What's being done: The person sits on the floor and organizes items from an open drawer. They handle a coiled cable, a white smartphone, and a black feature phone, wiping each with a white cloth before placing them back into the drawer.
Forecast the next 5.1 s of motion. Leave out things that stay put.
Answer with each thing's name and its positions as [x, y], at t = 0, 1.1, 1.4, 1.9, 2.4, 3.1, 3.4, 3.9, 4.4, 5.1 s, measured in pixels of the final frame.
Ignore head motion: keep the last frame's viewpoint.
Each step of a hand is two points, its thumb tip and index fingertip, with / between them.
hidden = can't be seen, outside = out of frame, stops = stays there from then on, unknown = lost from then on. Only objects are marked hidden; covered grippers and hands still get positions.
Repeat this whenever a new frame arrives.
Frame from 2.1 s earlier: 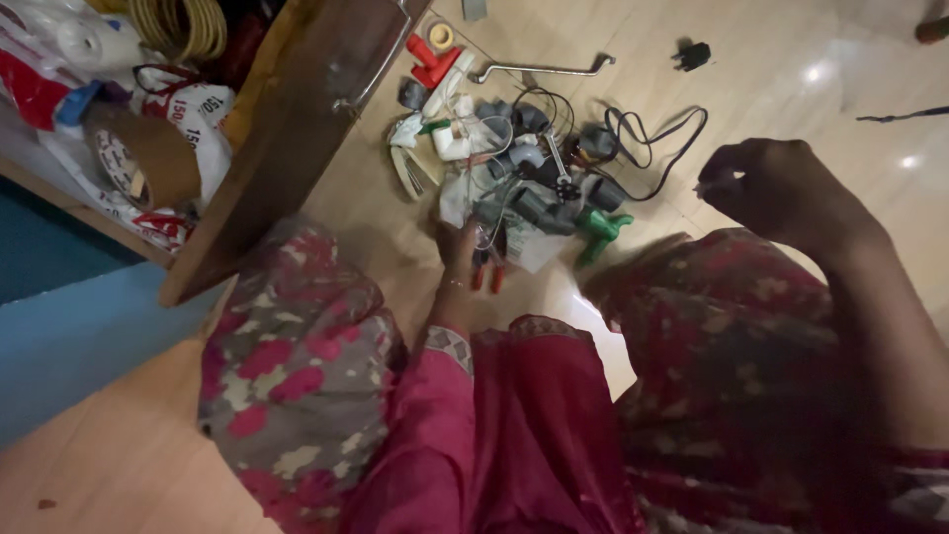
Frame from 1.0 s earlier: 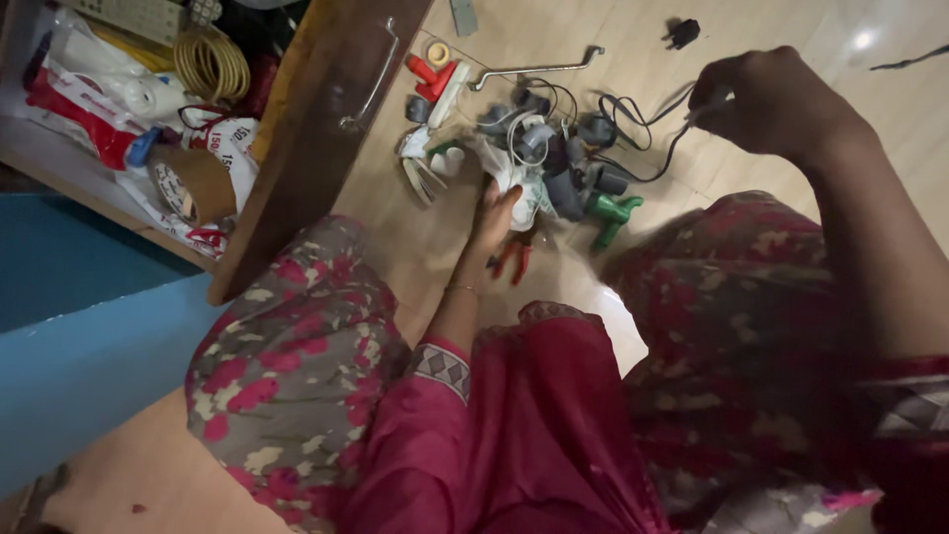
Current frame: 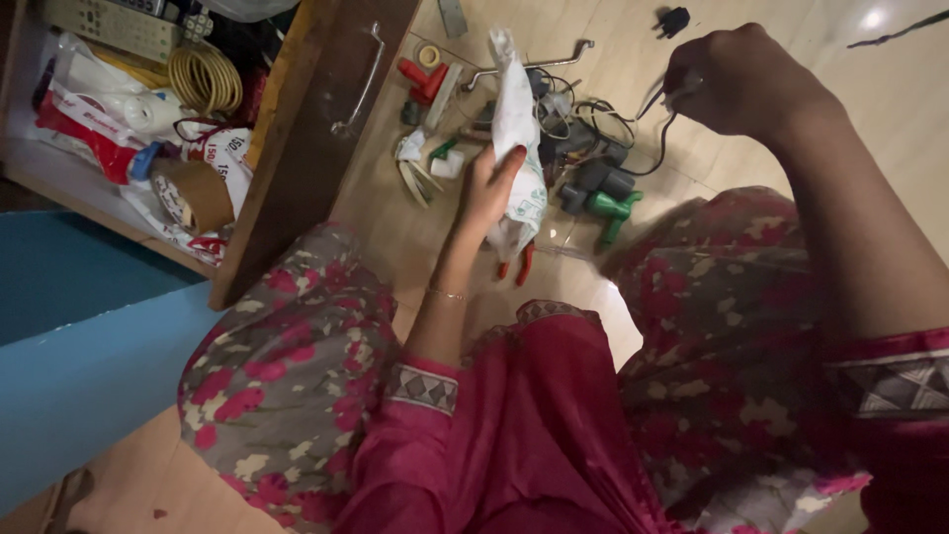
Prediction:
white plastic bag with green print: [516, 156] [591, 230] [587, 237] [574, 239] stops
black feature phone: hidden [484, 193] [484, 193] [488, 187] [480, 194] [437, 164] [419, 160] [461, 142] [450, 119] [485, 120]
small white cloth: [676, 98] [680, 101] [704, 121] [684, 130] [654, 110] [552, 128] [492, 139] [430, 108] [417, 141] [449, 103]
left hand: [520, 151]/[522, 145] [538, 246]/[519, 216] [531, 250]/[522, 227] [496, 200]/[476, 179] [483, 205]/[472, 195] [406, 136]/[445, 135] [372, 131]/[438, 126] [412, 102]/[484, 119] [384, 79]/[445, 73] [437, 88]/[494, 92]
right hand: [679, 97]/[674, 87] [682, 101]/[684, 92] [707, 128]/[710, 114] [691, 136]/[685, 135] [663, 114]/[650, 110] [582, 114]/[577, 106] [509, 149]/[480, 129] [462, 116]/[430, 91] [451, 152]/[424, 142] [482, 109]/[461, 96]

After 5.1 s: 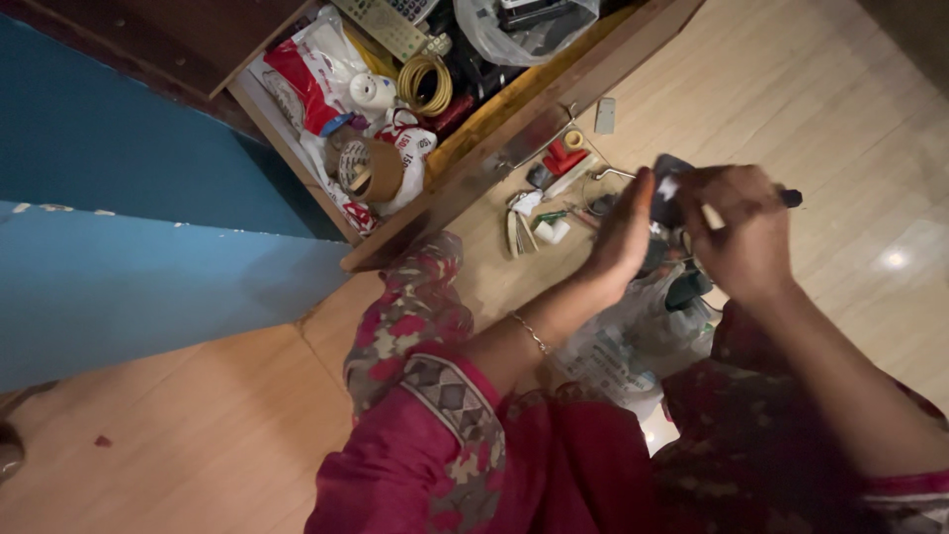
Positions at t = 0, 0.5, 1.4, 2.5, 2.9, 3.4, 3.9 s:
black feature phone: [661, 211] [655, 213] [655, 217] [656, 212] [656, 200] [642, 200] [647, 199]
small white cloth: [667, 188] [653, 203] [655, 207] [673, 190] [665, 196] hidden hidden
left hand: [642, 174]/[670, 193] [634, 169]/[657, 181] [640, 193]/[656, 199] [648, 187]/[657, 191] [642, 185]/[654, 185] [618, 158]/[630, 163] [629, 164]/[641, 166]
right hand: [689, 202]/[682, 187] [675, 219]/[661, 201] [670, 219]/[667, 208] [687, 204]/[692, 205] [679, 215]/[679, 205] [642, 244]/[641, 227] [650, 246]/[649, 224]

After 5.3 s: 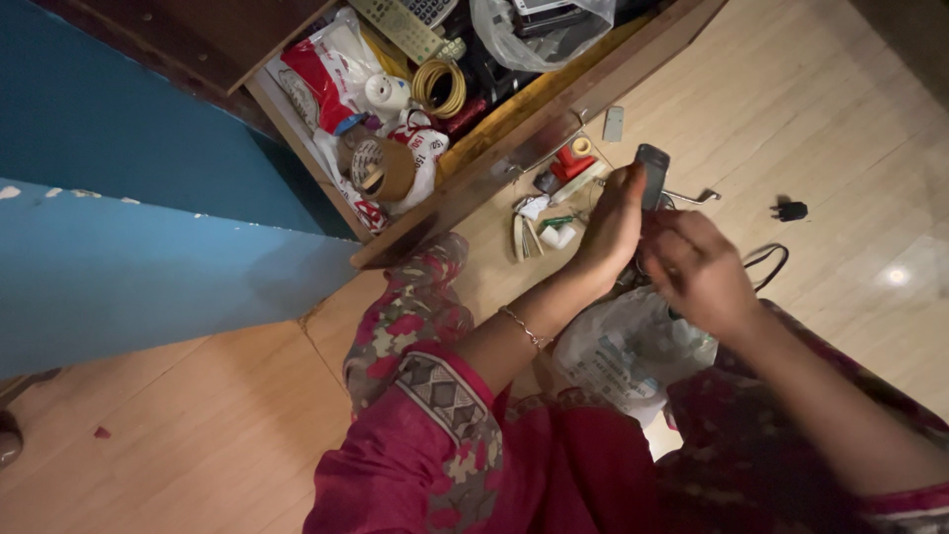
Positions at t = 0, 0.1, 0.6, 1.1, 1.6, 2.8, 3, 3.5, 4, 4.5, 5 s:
black feature phone: [645, 199] [637, 197] [640, 194] [646, 193] [635, 158] [647, 168] [644, 165] [646, 197] [671, 217] stops
small white cloth: hidden hidden hidden hidden [666, 205] [630, 243] [637, 227] [675, 207] [693, 189] [684, 191] [677, 204]
left hand: [636, 166]/[647, 169] [630, 163]/[642, 168] [629, 160]/[647, 171] [642, 164]/[648, 171] [637, 175]/[640, 139] [656, 186]/[652, 153] [644, 168]/[647, 141] [660, 234]/[627, 179] [680, 249]/[669, 183] [681, 242]/[678, 148] [678, 185]/[675, 163]
right hand: [647, 254]/[648, 236] [641, 265]/[640, 244] [634, 266]/[634, 249] [651, 251]/[647, 231] [684, 231]/[677, 205] [638, 262]/[640, 246] [649, 252]/[644, 235] [691, 222]/[692, 204] [703, 200]/[704, 187] [697, 201]/[694, 185] [678, 227]/[679, 206]

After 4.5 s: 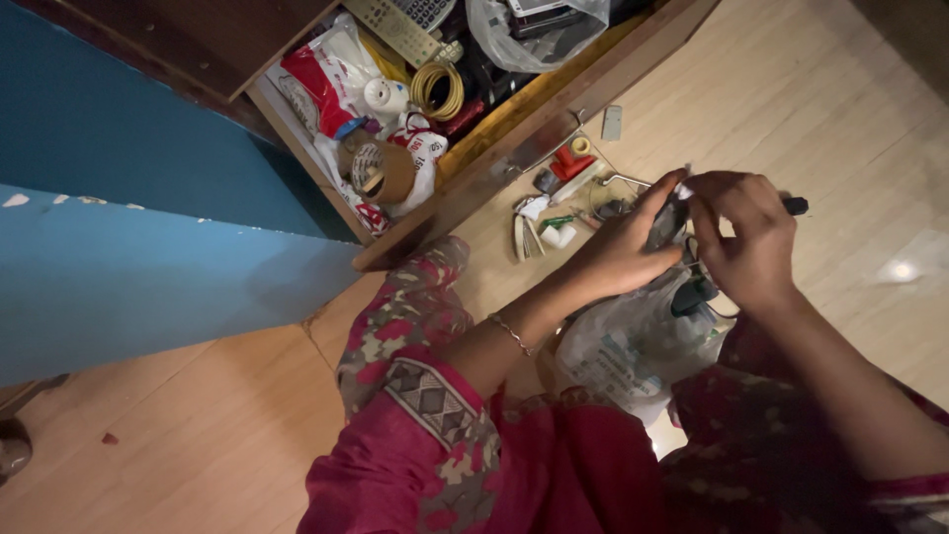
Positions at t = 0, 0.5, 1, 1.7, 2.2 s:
black feature phone: [669, 217] [668, 219] [669, 211] [655, 206] [631, 178]
small white cloth: [684, 191] [677, 204] [671, 217] hidden hidden
left hand: [682, 242]/[677, 149] [677, 186]/[674, 163] [672, 175]/[675, 154] [641, 172]/[649, 156] [638, 162]/[626, 122]
right hand: [697, 201]/[693, 185] [679, 227]/[678, 207] [684, 230]/[685, 210] [656, 246]/[653, 232] [635, 262]/[623, 254]

